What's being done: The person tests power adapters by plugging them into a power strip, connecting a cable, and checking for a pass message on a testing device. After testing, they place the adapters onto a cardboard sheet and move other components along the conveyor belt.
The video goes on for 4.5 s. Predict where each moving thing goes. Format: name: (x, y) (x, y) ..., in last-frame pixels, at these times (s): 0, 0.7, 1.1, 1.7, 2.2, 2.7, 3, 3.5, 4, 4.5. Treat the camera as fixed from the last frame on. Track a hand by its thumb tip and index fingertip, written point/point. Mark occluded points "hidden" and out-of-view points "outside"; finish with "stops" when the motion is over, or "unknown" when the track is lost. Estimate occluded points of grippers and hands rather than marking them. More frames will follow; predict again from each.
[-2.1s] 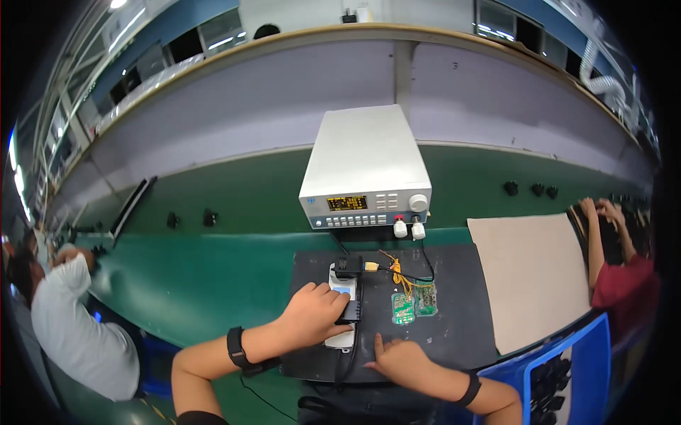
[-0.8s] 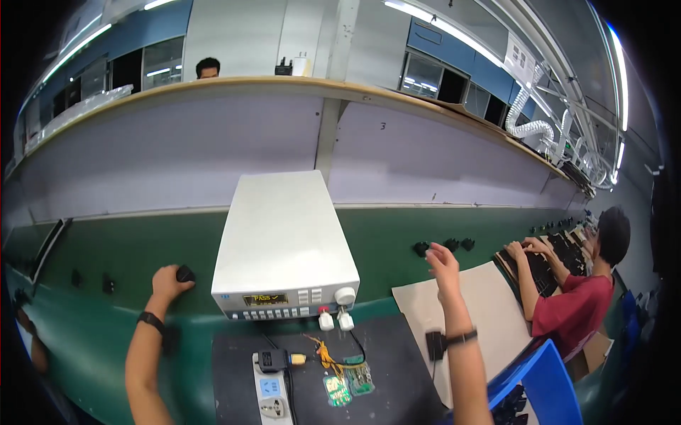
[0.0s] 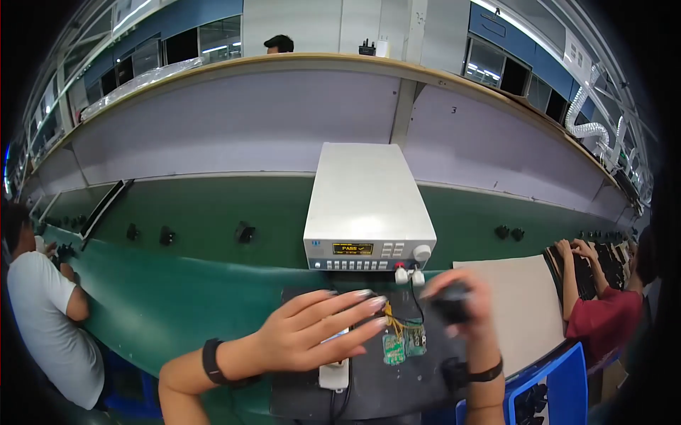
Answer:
black power adapter: (350, 312) (350, 312) (350, 312) (350, 312) (342, 309) (264, 238) (268, 239) (257, 243) stops
black power adapter: (451, 303) (345, 349) (344, 353) stops
black power adapter: (517, 234) (517, 234) (517, 234) (517, 234) (517, 234) (517, 234) (522, 229) (530, 222) (388, 322) (346, 306)
black test cable with yellow USB plug: hidden (369, 310) (381, 356) (369, 355) stops
left hand: (358, 344)/(375, 320) (345, 366)/(345, 340) (343, 370)/(345, 344) (342, 369)/(347, 342) (334, 326)/(336, 300) (270, 257)/(257, 245) (269, 258)/(257, 228) (290, 280)/(303, 260) (374, 333)/(404, 301) (341, 319)/(346, 294)
right hand: (471, 305)/(437, 281) (369, 317)/(369, 305) (382, 359)/(380, 349) (368, 364)/(369, 348) (354, 398)/(373, 376) (525, 278)/(530, 255) (482, 250)/(495, 223) (524, 220)/(530, 215) (422, 290)/(375, 303) (371, 367)/(372, 353)

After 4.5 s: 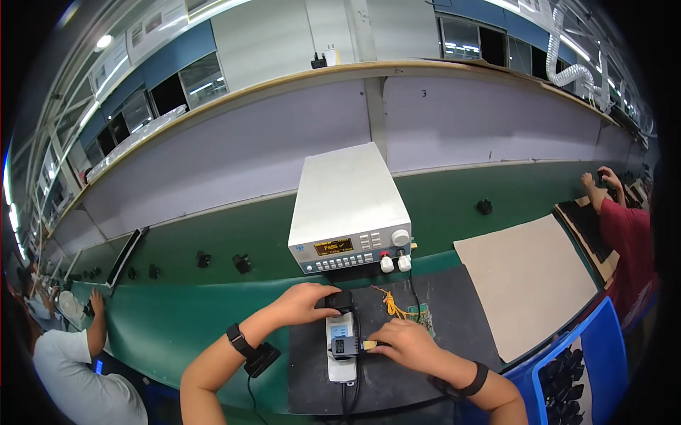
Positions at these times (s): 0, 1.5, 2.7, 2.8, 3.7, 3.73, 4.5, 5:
black power adapter: (345, 346) (345, 346) (261, 254) (253, 258) stops
black power adapter: (484, 207) (484, 207) (450, 211) (460, 205) (341, 342) (341, 342) (348, 344) (347, 345)
black test cable with yellow USB plug: (369, 345) (360, 304) (358, 315) (358, 315) (359, 304) (359, 305) (370, 339) (368, 347)
left hand: (339, 314)/(341, 290) (338, 319)/(340, 296) (260, 266)/(248, 243) (260, 261)/(246, 233) (337, 357)/(338, 333) (337, 356)/(338, 332) (338, 360)/(338, 338) (339, 360)/(339, 338)
right hand: (374, 355)/(373, 342) (363, 308)/(362, 299) (448, 218)/(450, 208) (459, 206)/(463, 201) (361, 309)/(361, 299) (362, 310)/(362, 300) (378, 344)/(375, 335) (373, 354)/(372, 346)

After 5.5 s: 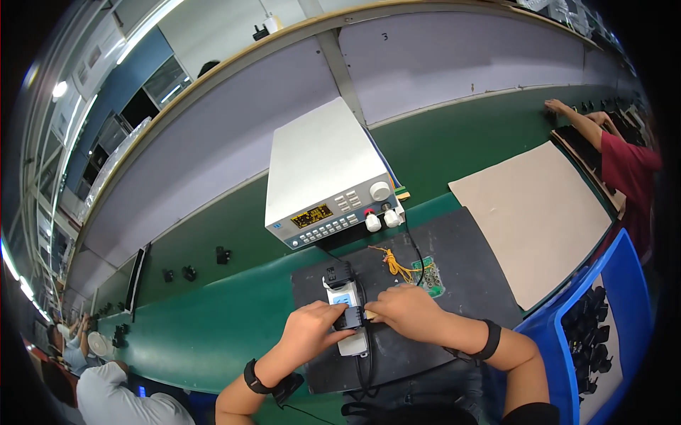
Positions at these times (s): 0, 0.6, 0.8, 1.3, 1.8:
black power adapter: (338, 273) (341, 272) (342, 274) (317, 299) (263, 234)
left hand: (349, 333)/(344, 308) (344, 289)/(333, 271) (344, 290)/(331, 276) (317, 311)/(309, 283) (268, 245)/(253, 235)
right hand: (377, 321)/(371, 311) (396, 360)/(409, 337) (395, 358)/(410, 341) (398, 359)/(412, 336) (389, 361)/(403, 333)

